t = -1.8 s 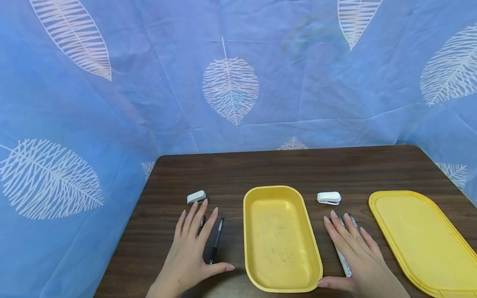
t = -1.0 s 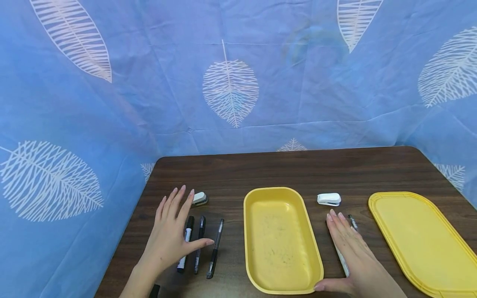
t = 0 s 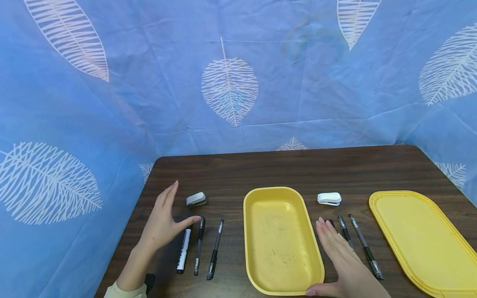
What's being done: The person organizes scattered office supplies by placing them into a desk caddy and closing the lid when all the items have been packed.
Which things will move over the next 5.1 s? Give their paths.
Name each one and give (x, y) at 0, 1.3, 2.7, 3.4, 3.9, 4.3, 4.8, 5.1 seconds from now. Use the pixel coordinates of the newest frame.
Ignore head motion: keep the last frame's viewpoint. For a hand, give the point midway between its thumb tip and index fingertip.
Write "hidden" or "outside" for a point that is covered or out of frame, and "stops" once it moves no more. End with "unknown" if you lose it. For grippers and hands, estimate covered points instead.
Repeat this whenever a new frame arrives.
right hand: (316, 256) (310, 261) stops

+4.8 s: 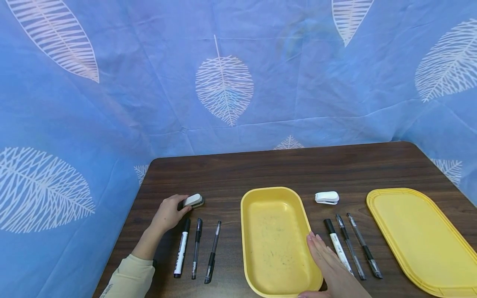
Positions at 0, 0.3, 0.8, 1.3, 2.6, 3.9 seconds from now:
small white and olive stapler: (193, 201) (193, 201) (193, 201) (193, 200) (208, 191) (228, 189)
left hand: (195, 202) (195, 202) (194, 202) (194, 201) (210, 193) (231, 193)

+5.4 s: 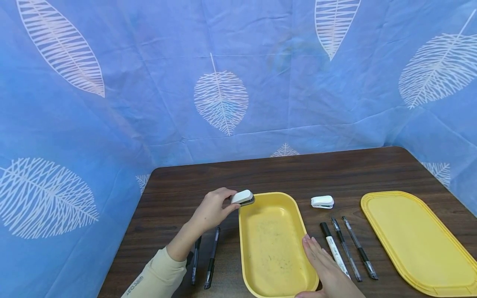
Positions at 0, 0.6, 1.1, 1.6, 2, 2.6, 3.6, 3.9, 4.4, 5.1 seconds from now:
small white and olive stapler: (242, 198) (247, 199) (251, 200) (254, 203) (256, 203) (258, 207) (268, 208) (271, 207) (275, 208) (276, 208)
left hand: (245, 201) (250, 202) (254, 202) (256, 205) (258, 206) (260, 210) (270, 212) (272, 212) (276, 213) (279, 212)

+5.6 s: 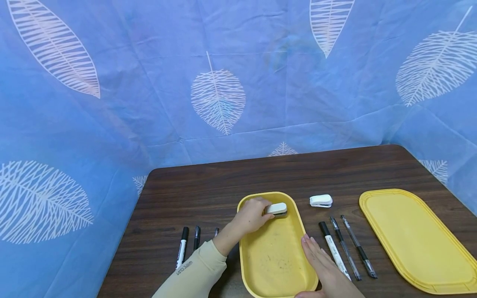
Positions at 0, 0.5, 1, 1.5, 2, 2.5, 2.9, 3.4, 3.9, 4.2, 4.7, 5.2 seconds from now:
left hand: (279, 213) (279, 215) (279, 216) (279, 216) (278, 217) (278, 216) (278, 217) (279, 215) (280, 209) (277, 203) (272, 188) (258, 176)

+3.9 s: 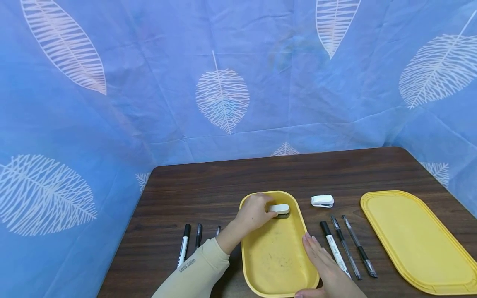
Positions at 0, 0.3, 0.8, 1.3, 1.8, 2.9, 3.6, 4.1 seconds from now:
left hand: (282, 208) (280, 202) (275, 187) (262, 174) (245, 165) (191, 161) (165, 169) (157, 188)

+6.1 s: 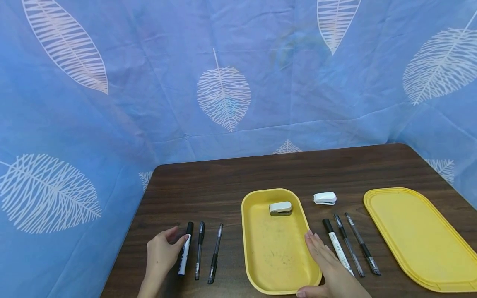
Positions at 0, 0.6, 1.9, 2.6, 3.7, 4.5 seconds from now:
white marker with black cap: (186, 248) (186, 248) (186, 249) (186, 249) (184, 246) (187, 234)
left hand: (186, 232) (189, 236) (192, 241) (193, 242) (190, 241) (194, 227)

